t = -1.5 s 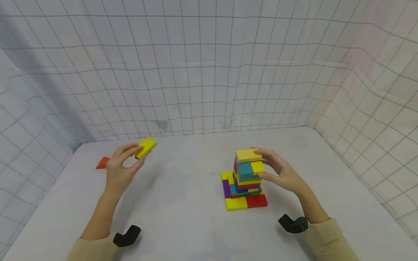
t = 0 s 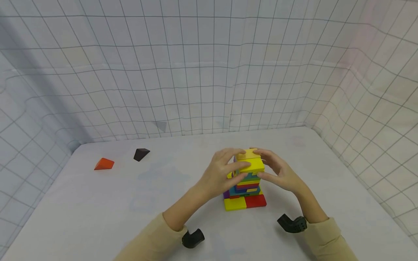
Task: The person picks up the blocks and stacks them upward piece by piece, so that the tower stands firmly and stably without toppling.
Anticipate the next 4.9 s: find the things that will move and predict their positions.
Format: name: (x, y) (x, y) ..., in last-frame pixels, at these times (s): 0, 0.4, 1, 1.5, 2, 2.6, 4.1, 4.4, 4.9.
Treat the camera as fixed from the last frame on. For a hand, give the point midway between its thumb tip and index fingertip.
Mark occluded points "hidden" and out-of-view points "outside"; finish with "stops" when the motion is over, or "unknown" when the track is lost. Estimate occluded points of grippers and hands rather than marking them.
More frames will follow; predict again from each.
dark brown triangular block: (141, 154) (141, 154) (141, 154) (141, 154) (142, 154) (141, 155) (249, 153) stops
left hand: (242, 171) (238, 165) (238, 166) (214, 152) (144, 151) (137, 153) (243, 153) (244, 153) (179, 149)

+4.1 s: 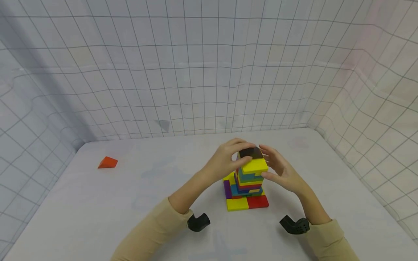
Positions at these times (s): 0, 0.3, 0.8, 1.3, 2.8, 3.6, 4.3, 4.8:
orange triangular block: (108, 162) (108, 162) (108, 162) (110, 163) (189, 152) (250, 165) (254, 164) (254, 163)
left hand: (245, 153) (246, 153) (182, 149) (110, 161) (183, 154) (246, 167) (250, 165) (250, 164)

